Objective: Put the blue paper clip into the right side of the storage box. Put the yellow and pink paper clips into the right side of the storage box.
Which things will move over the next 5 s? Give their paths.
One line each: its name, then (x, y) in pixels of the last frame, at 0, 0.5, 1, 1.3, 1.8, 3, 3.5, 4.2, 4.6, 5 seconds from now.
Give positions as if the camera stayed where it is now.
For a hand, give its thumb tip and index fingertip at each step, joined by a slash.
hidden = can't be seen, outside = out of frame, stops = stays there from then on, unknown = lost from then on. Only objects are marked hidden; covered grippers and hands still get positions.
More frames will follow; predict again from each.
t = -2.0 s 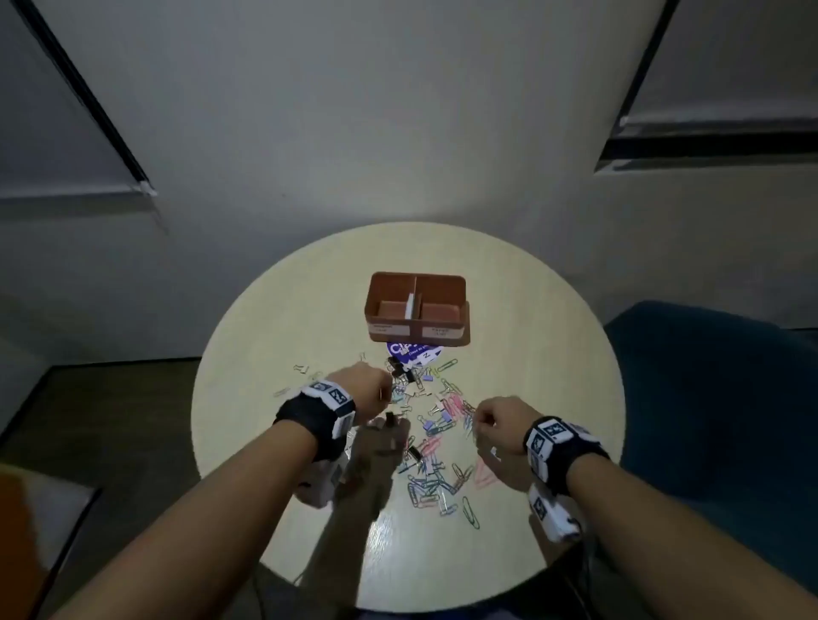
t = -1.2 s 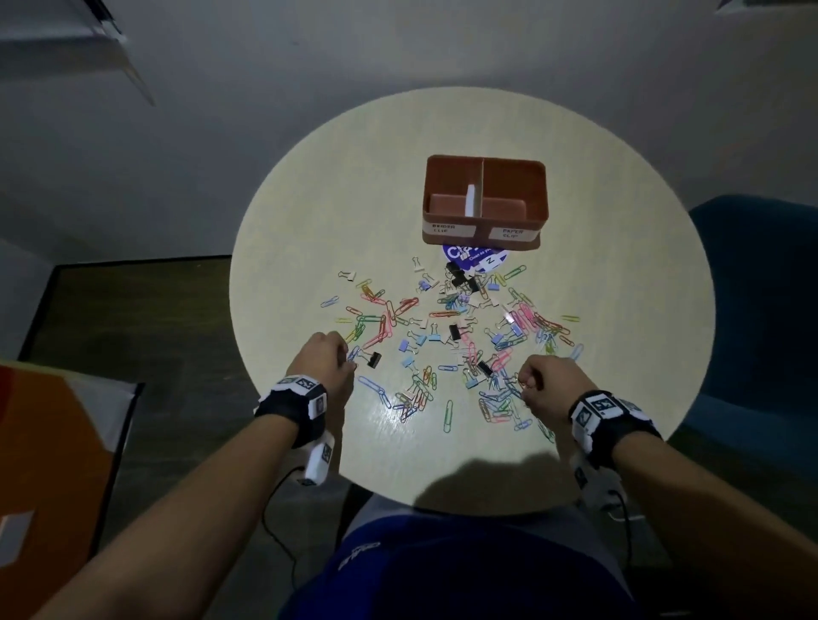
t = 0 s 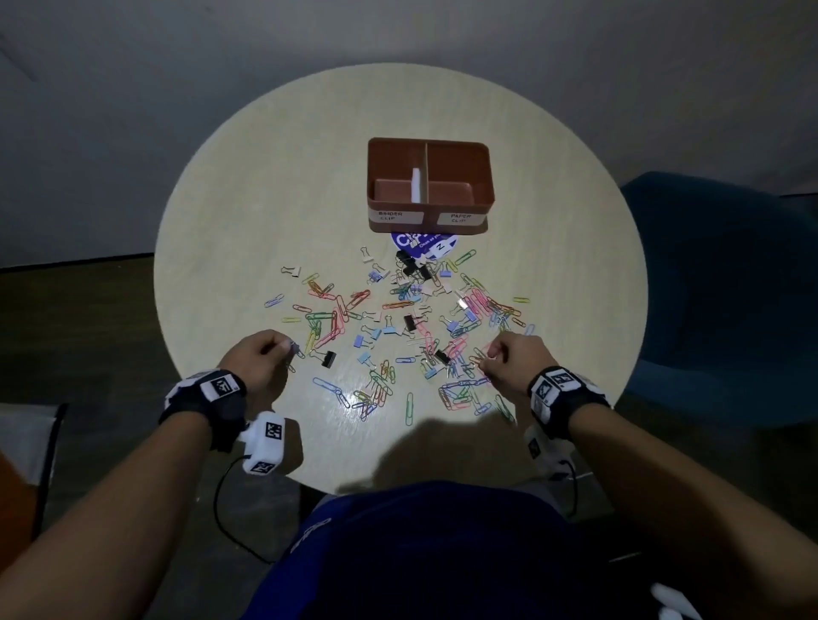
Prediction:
blue paper clip: (294, 348) (287, 348) (295, 335) (328, 298) (423, 170) hidden hidden hidden hidden hidden
blue and green paper clips: hidden (485, 348) (474, 325) (470, 292) (481, 175) (448, 190) stops
left hand: (288, 342)/(294, 352) (280, 342)/(286, 353) (285, 324)/(292, 337) (316, 291)/(327, 300) (421, 184)/(427, 179) (345, 363)/(352, 370) (378, 372)/(380, 370) (314, 339)/(312, 346) (307, 342)/(303, 348) (300, 340)/(299, 346)
right hand: (486, 360)/(495, 359) (494, 352)/(488, 350) (485, 325)/(478, 324) (483, 272)/(476, 279) (511, 146)/(497, 149) (490, 378)/(501, 372) (491, 380)/(499, 369) (494, 362)/(501, 362) (492, 363)/(500, 361) (494, 363)/(495, 368)

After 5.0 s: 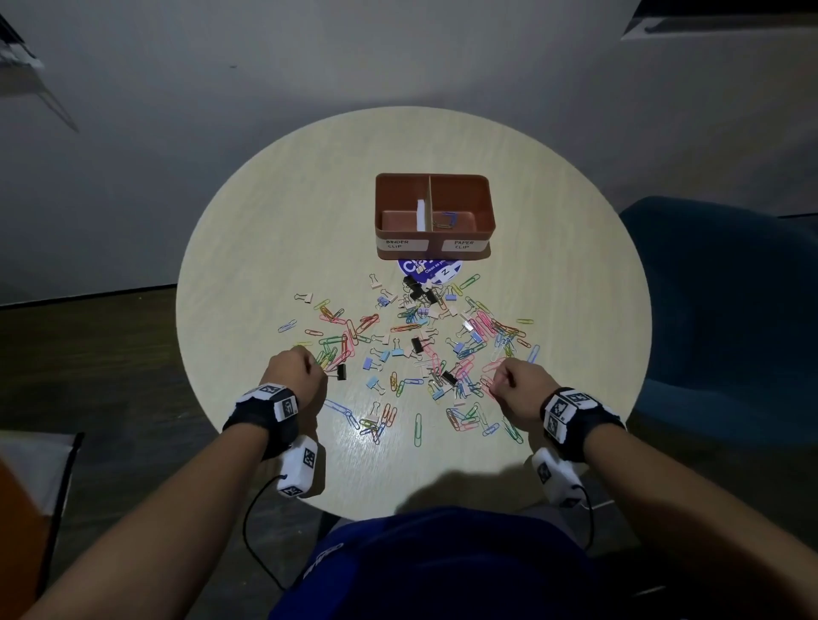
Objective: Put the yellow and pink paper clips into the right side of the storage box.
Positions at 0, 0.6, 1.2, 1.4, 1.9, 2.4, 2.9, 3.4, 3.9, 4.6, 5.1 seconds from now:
yellow and green paper clips: hidden (321, 363) (312, 360) (307, 355) (331, 306) (386, 277) (414, 235) (441, 221) (451, 228) stops
pink paper clips: (488, 384) (491, 389) (495, 376) (491, 376) (478, 349) (473, 303) (485, 252) (476, 218) hidden hidden hidden
left hand: (312, 363)/(311, 368) (313, 367)/(314, 370) (298, 364)/(300, 363) (297, 360)/(302, 356) (327, 312)/(330, 312) (379, 282)/(395, 279) (411, 239)/(428, 233) (445, 219)/(448, 208) (424, 216)/(436, 217) (300, 363)/(306, 366) (295, 355)/(297, 340)
right hand: (500, 383)/(501, 388) (499, 398)/(498, 398) (507, 383)/(495, 389) (502, 384)/(496, 395) (490, 356)/(477, 353) (470, 310)/(464, 307) (491, 262)/(480, 256) (478, 224)/(474, 217) (493, 241)/(480, 235) (474, 391)/(483, 383) (486, 386)/(488, 387)

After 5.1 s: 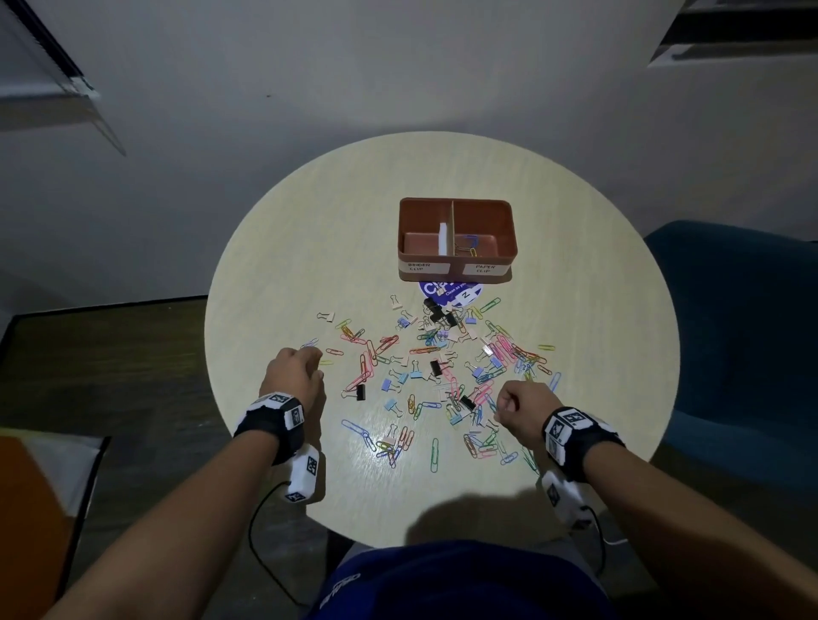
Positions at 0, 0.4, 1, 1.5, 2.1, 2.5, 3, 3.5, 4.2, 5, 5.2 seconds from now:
yellow and pale paper clips: (325, 363) (320, 360) (313, 355) (313, 353) (318, 366) (320, 364) (318, 365) (332, 352) (338, 353) (372, 309) (428, 247)
light pink paper clip: hidden hidden hidden hidden (512, 389) (513, 382) (508, 377) (503, 372) (509, 381) (511, 316) (513, 245)
left hand: (316, 373)/(318, 359) (318, 369)/(318, 369) (304, 361)/(305, 358) (300, 356)/(302, 357) (307, 368)/(310, 367) (307, 365)/(311, 365) (309, 367)/(313, 363) (328, 354)/(331, 350) (326, 360)/(324, 357) (378, 309)/(379, 313) (435, 247)/(430, 249)
right hand: (505, 413)/(507, 414) (503, 414)/(506, 414) (503, 416)/(507, 413) (509, 412)/(508, 414) (529, 384)/(521, 388) (519, 379)/(508, 376) (518, 393)/(514, 393) (516, 375)/(504, 372) (520, 385)/(512, 382) (524, 312)/(516, 314) (522, 248)/(517, 246)

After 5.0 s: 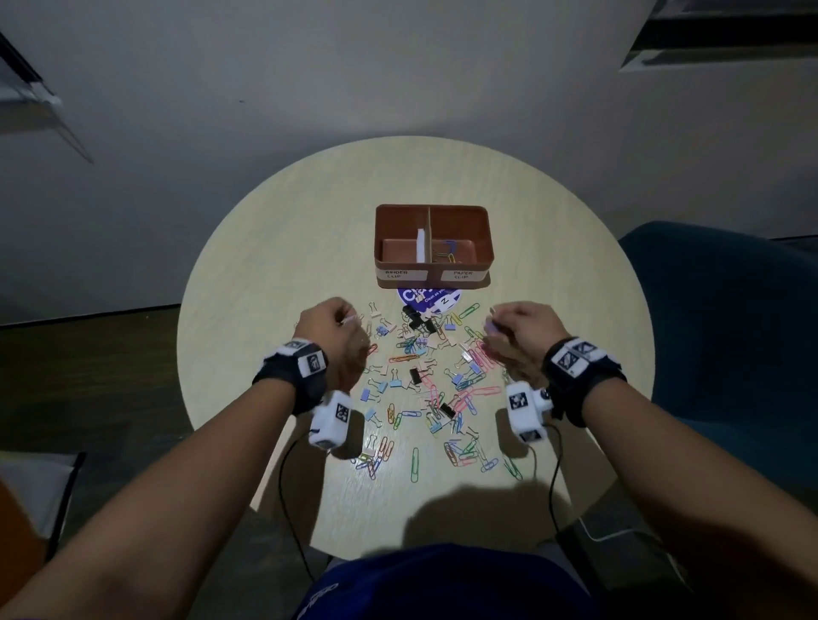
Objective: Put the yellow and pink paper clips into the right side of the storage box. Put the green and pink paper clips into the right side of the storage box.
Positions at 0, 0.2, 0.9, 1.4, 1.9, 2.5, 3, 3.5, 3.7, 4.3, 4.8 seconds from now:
yellow and pale paper clips: (350, 318) (406, 255) (442, 258) (442, 258) (442, 258) (442, 258) (442, 258) hidden hidden hidden hidden
light pink paper clip: (491, 321) (491, 251) (465, 252) stops
green paper clips: hidden hidden hidden hidden (392, 413) (397, 405) (386, 398) (392, 406) (390, 406) (395, 410) (408, 437)
left hand: (355, 319)/(356, 324) (411, 256)/(405, 258) (408, 296)/(409, 306) (337, 388)/(337, 393) (371, 405)/(371, 404) (385, 406)/(389, 408) (382, 395)/(389, 400) (392, 407)/(397, 403) (387, 405)/(398, 404) (392, 409)/(400, 413) (403, 440)/(406, 439)
right hand: (501, 319)/(494, 320) (497, 255)/(492, 254) (512, 343)/(498, 346) (497, 406)/(487, 408) (492, 405)/(484, 410) (483, 401)/(487, 379) (484, 400)/(481, 397) (487, 402)/(488, 399) (484, 404)/(489, 395) (496, 408)/(497, 414) (491, 406)/(481, 411)

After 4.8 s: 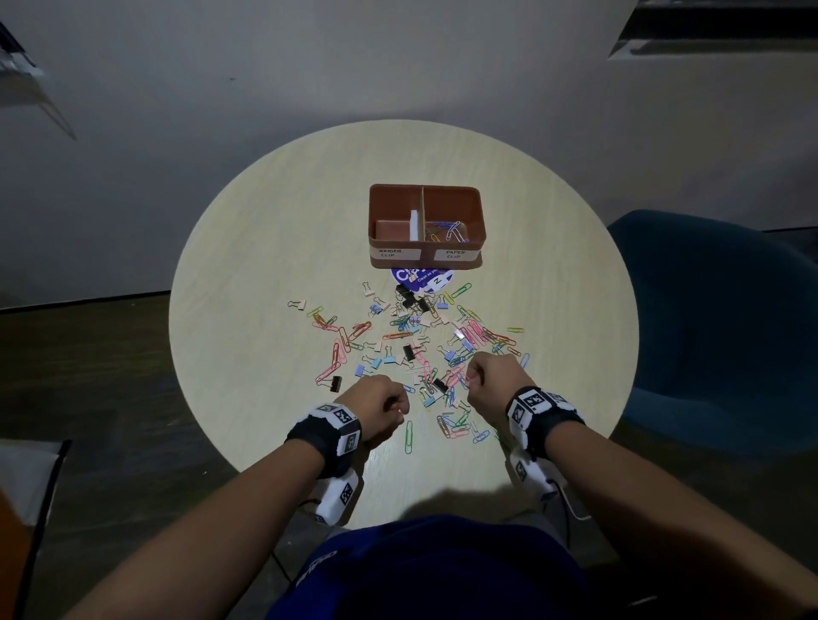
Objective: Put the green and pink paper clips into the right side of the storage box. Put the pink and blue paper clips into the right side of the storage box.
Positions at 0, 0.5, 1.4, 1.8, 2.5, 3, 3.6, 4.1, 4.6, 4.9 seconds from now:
green paper clips: (403, 409) (411, 439) (404, 391) hidden hidden hidden (416, 324) (454, 207) (455, 230) (455, 230)
pink and blue paper clips: hidden hidden (464, 381) (464, 384) (467, 382) (470, 368) (473, 330) (469, 218) (473, 228) (473, 228)
left hand: (398, 413)/(400, 412) (399, 431)/(409, 437) (398, 386)/(402, 380) (395, 390)/(398, 386) (392, 390)/(406, 384) (383, 404)/(399, 384) (410, 312)/(410, 322) (457, 197)/(447, 196) (442, 294)/(442, 300) (457, 352)/(454, 352)
right hand: (483, 380)/(474, 384) (479, 375)/(474, 383) (474, 382)/(473, 384) (473, 380)/(477, 385) (480, 388)/(479, 387) (487, 377)/(483, 379) (484, 329)/(479, 328) (486, 206)/(481, 207) (503, 298)/(498, 305) (526, 338)/(519, 341)

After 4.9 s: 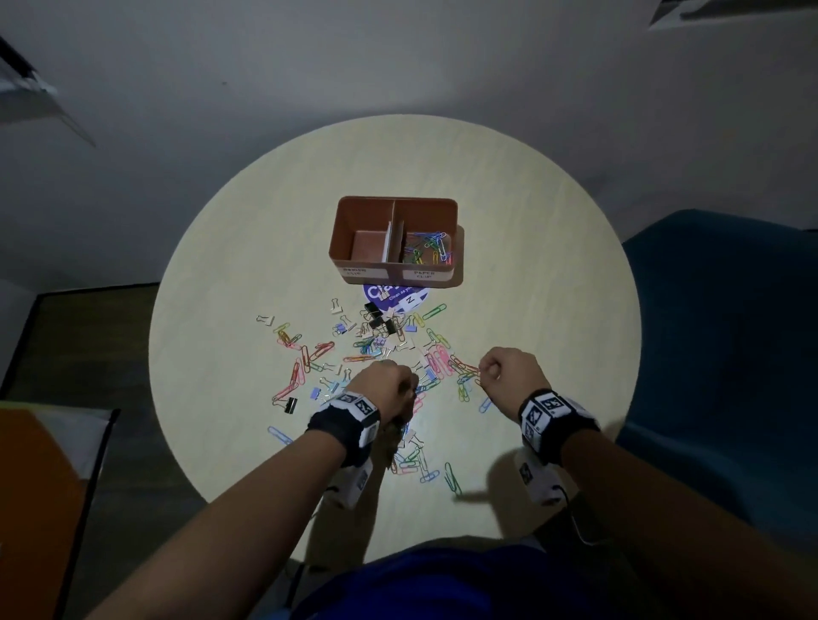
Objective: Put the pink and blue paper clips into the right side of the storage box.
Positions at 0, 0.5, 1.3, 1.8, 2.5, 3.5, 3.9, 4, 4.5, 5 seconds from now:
pink paper clip: hidden hidden hidden hidden (443, 354) (433, 351) (423, 347) (420, 341) (399, 220) (423, 244)
blue paper clip: (486, 404) (490, 397) (486, 397) (489, 358) (474, 359) (465, 343) (451, 346) (446, 338) (431, 224) (437, 242)
left hand: (409, 386)/(409, 383) (415, 396)/(421, 375) (400, 377)/(408, 381) (430, 369)/(430, 373) (437, 374)/(438, 362) (429, 359)/(432, 363) (416, 355)/(436, 355) (411, 352)/(431, 355) (394, 235)/(408, 230) (409, 242)/(415, 238)
right hand: (490, 374)/(481, 376) (485, 397)/(492, 383) (496, 403)/(496, 403) (493, 362)/(483, 361) (479, 356)/(482, 357) (470, 356)/(466, 354) (456, 353)/(453, 350) (452, 345)/(449, 344) (443, 230)/(435, 227) (445, 248)/(434, 233)

